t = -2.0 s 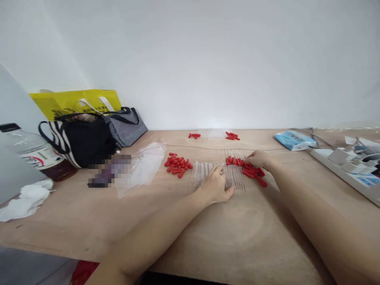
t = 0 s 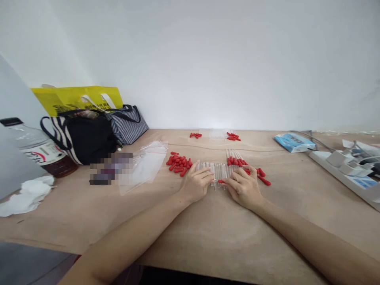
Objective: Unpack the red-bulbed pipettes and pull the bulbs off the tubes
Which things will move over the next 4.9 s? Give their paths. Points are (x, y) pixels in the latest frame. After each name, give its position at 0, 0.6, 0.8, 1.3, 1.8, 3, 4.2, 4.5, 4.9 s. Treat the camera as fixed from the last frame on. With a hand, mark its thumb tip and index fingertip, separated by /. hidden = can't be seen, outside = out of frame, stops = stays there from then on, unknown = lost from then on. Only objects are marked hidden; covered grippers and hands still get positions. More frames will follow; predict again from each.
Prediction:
clear pipette tube: (214, 181) (209, 174) (207, 166) (222, 165) hidden hidden hidden hidden hidden
red rubber bulb: (221, 181) (234, 171) (248, 159) (253, 162) hidden hidden hidden hidden hidden
clear pipette tube: hidden hidden hidden hidden hidden (230, 158) (213, 186) (214, 187) (195, 161)
red rubber bulb: hidden hidden hidden hidden hidden (236, 166) (220, 187) (222, 188) (240, 161)
left hand: (213, 179)/(216, 182) (209, 176)/(210, 175) (207, 172)/(212, 165) (216, 174)/(222, 175) (222, 189)/(221, 179) (211, 183)/(206, 162) (213, 185)/(216, 184) (209, 183)/(212, 183) (192, 167)/(197, 158)
right hand: (226, 182)/(223, 182) (238, 174)/(235, 172) (248, 164)/(246, 160) (254, 165)/(256, 166) (254, 160)/(254, 165) (236, 170)/(233, 168) (226, 189)/(225, 192) (230, 190)/(233, 195) (242, 166)/(239, 163)

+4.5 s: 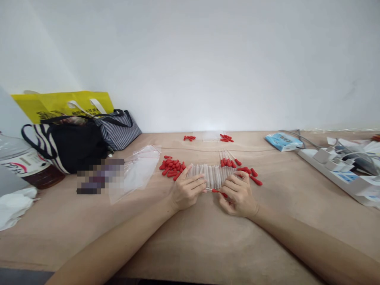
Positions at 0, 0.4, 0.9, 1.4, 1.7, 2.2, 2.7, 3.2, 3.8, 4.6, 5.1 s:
clear pipette tube: (207, 190) (188, 165) (196, 169) hidden hidden hidden hidden hidden hidden hidden hidden
red rubber bulb: (216, 191) (233, 163) (239, 162) hidden hidden hidden hidden hidden hidden hidden hidden
clear pipette tube: hidden hidden hidden hidden hidden (228, 148) (207, 182) (205, 185) (189, 166) (188, 171) hidden
red rubber bulb: hidden hidden hidden hidden hidden (234, 152) (215, 182) (214, 185) (230, 165) (252, 166) hidden
left hand: (202, 186)/(205, 187) (185, 171)/(190, 161) (192, 174)/(198, 173) (199, 179)/(199, 174) (197, 182)/(196, 172) (195, 177)/(192, 164) (204, 185)/(208, 180) (203, 186)/(206, 186) (185, 173)/(190, 165) (189, 172)/(191, 172) (187, 172)/(189, 172)
right hand: (223, 192)/(226, 197) (235, 168)/(232, 164) (244, 162)/(245, 164) (245, 160)/(245, 165) (238, 161)/(243, 164) (234, 157)/(234, 158) (218, 183)/(215, 181) (218, 185)/(217, 187) (233, 169)/(229, 166) (250, 160)/(250, 166) (231, 157)/(234, 159)

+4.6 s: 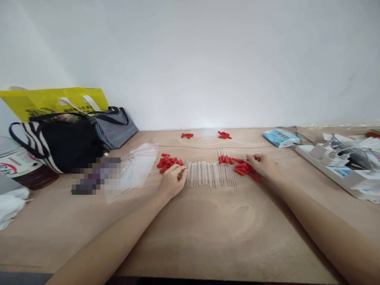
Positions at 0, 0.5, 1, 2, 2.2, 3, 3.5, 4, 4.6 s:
clear pipette tube: hidden hidden hidden (211, 169) (206, 163) (207, 178) (229, 174) (224, 166) (220, 173)
red rubber bulb: hidden hidden hidden (196, 174) (191, 169) (198, 178) (182, 175) (165, 157) hidden
left hand: (186, 170)/(189, 170) (185, 170)/(187, 169) (185, 171)/(187, 170) (197, 176)/(197, 176) (191, 171)/(191, 171) (197, 178)/(198, 178) (184, 176)/(187, 177) (165, 161)/(166, 155) (168, 167)/(170, 164)
right hand: (248, 156)/(248, 162) (229, 154)/(232, 156) unknown

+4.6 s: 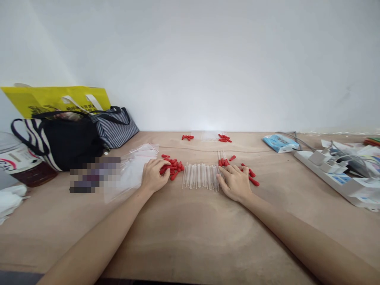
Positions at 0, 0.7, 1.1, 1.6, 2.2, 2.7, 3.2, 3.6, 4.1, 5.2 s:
clear pipette tube: hidden hidden (221, 154) (203, 183) (203, 186) (188, 169) (184, 167) (185, 174) hidden hidden
red rubber bulb: hidden (221, 162) (225, 160) (211, 184) (210, 187) (226, 167) (244, 164) hidden hidden hidden
left hand: (168, 169)/(170, 165) (169, 168)/(171, 165) (182, 174)/(184, 168) (202, 184)/(206, 180) (202, 187)/(205, 188) (187, 172)/(192, 169) (181, 171)/(187, 167) (188, 174)/(189, 171) (187, 172)/(188, 168) (190, 175)/(188, 159)
right hand: (220, 175)/(218, 170) (222, 164)/(230, 166) (225, 161)/(229, 166) (215, 185)/(211, 182) (217, 187)/(211, 187) (231, 171)/(226, 168) (247, 165)/(249, 167) (240, 171)/(245, 173) (234, 161)/(236, 164) (228, 166)/(230, 169)

